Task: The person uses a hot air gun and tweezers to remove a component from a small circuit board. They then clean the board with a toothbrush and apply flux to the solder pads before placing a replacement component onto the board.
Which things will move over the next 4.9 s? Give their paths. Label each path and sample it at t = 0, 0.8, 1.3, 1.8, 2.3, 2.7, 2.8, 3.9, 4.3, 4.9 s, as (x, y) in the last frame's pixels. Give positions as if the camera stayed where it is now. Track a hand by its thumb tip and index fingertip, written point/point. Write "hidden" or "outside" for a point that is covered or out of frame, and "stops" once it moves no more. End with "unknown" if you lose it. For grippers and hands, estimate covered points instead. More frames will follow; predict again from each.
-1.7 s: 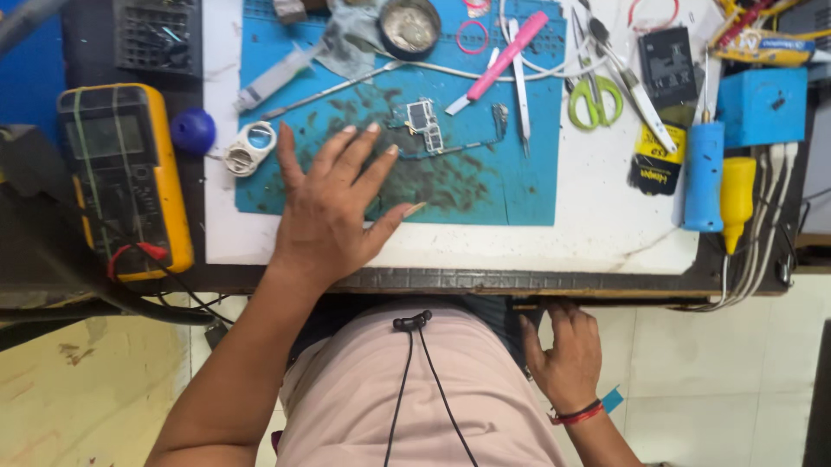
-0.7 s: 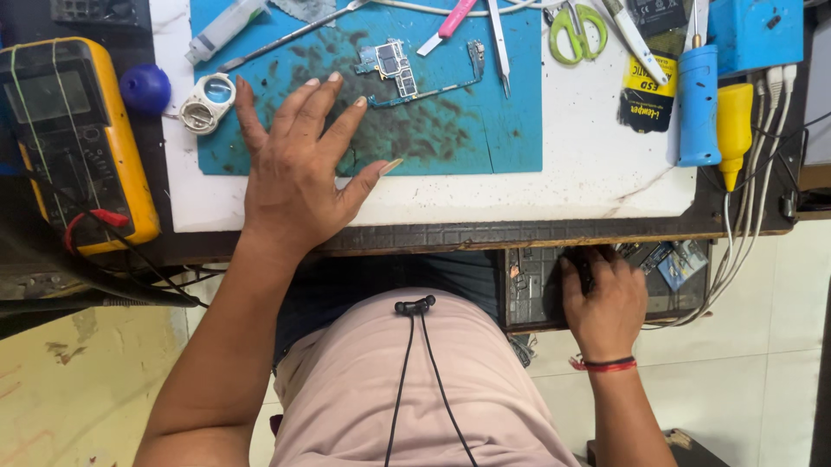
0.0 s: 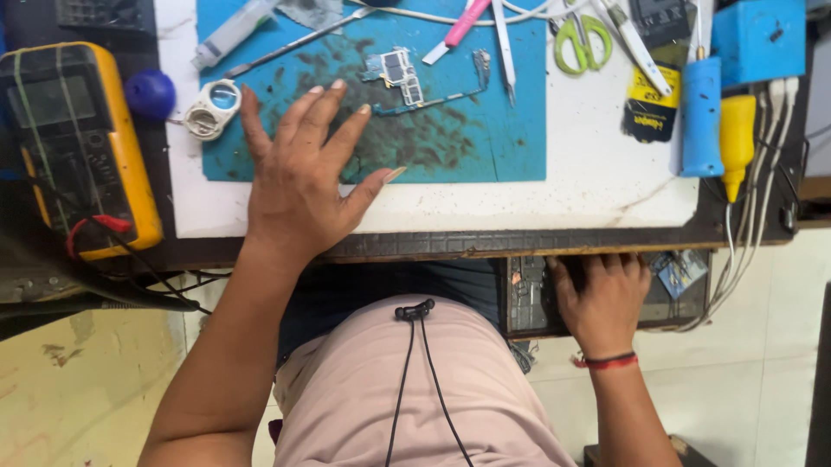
small dark circuit board: hidden hidden (508, 215) (405, 119) (405, 119) (402, 116) stops
metal tweezers: (503, 39) (503, 39) (503, 39) (503, 39) (651, 16) (556, 67) (533, 35) outside outside outside
left hand: (392, 173)/(362, 111) (392, 177)/(368, 111) (422, 149)/(405, 94) (387, 157)/(361, 102) (395, 157)/(374, 108) (390, 153)/(379, 119) (386, 150)/(380, 120) stops
right hand: (555, 264)/(579, 245) (598, 300)/(581, 274) (524, 223)/(519, 200) (467, 80)/(490, 51) (611, 67)/(632, 42) (515, 64)/(524, 46) (490, 30)/(494, 15) outside stops

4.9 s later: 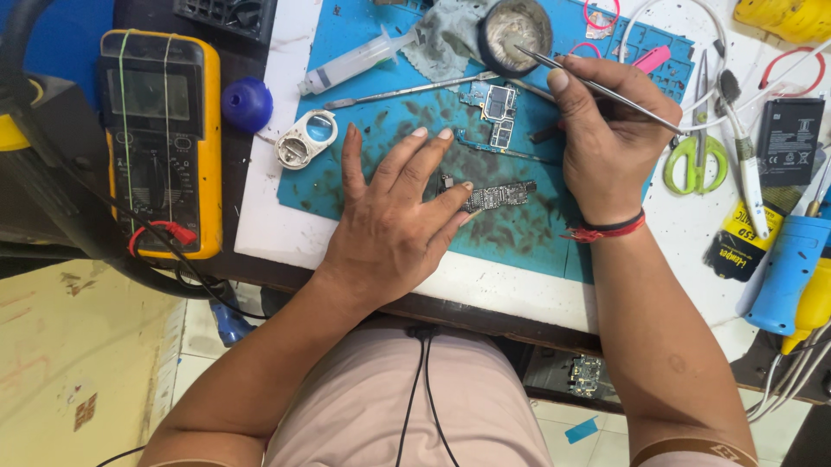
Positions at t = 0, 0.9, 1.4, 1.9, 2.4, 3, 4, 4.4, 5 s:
small dark circuit board: (492, 196) (471, 206) stops
metal tweezers: (600, 90) (622, 188) (555, 270) (547, 265) (548, 265) (551, 263) (551, 265) (548, 265) (549, 276)
right hand: (557, 79)/(571, 66) (593, 172)/(592, 153) (521, 244)/(530, 235) (516, 245)/(525, 236) (518, 244)/(526, 235) (521, 243)/(528, 233) (519, 243)/(527, 233) (518, 244)/(525, 234) (526, 258)/(530, 247)

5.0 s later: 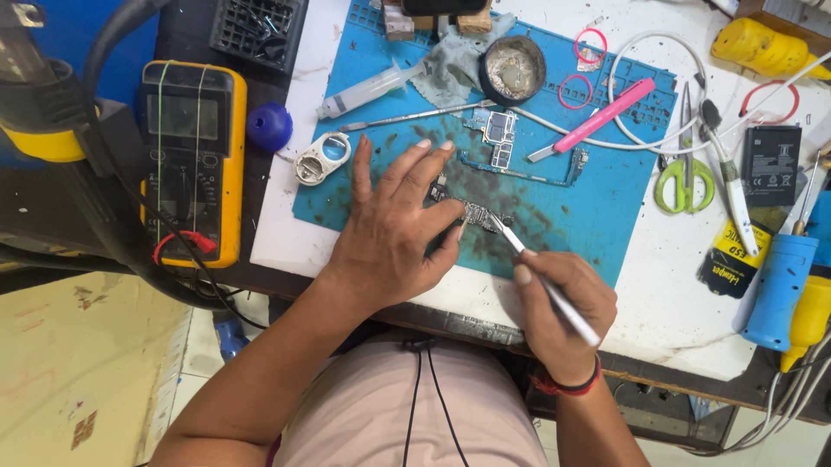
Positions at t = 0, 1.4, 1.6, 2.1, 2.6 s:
metal tweezers: (545, 283) (536, 279) (535, 283) (578, 272) (670, 177)
left hand: (458, 234)/(455, 215) (459, 231)/(455, 215) (459, 231)/(455, 215) (459, 231)/(455, 214) (422, 205)/(406, 161)
right hand: (523, 268)/(527, 256) (518, 265)/(523, 256) (519, 266)/(524, 257) (565, 256)/(574, 244) (566, 248)/(596, 230)

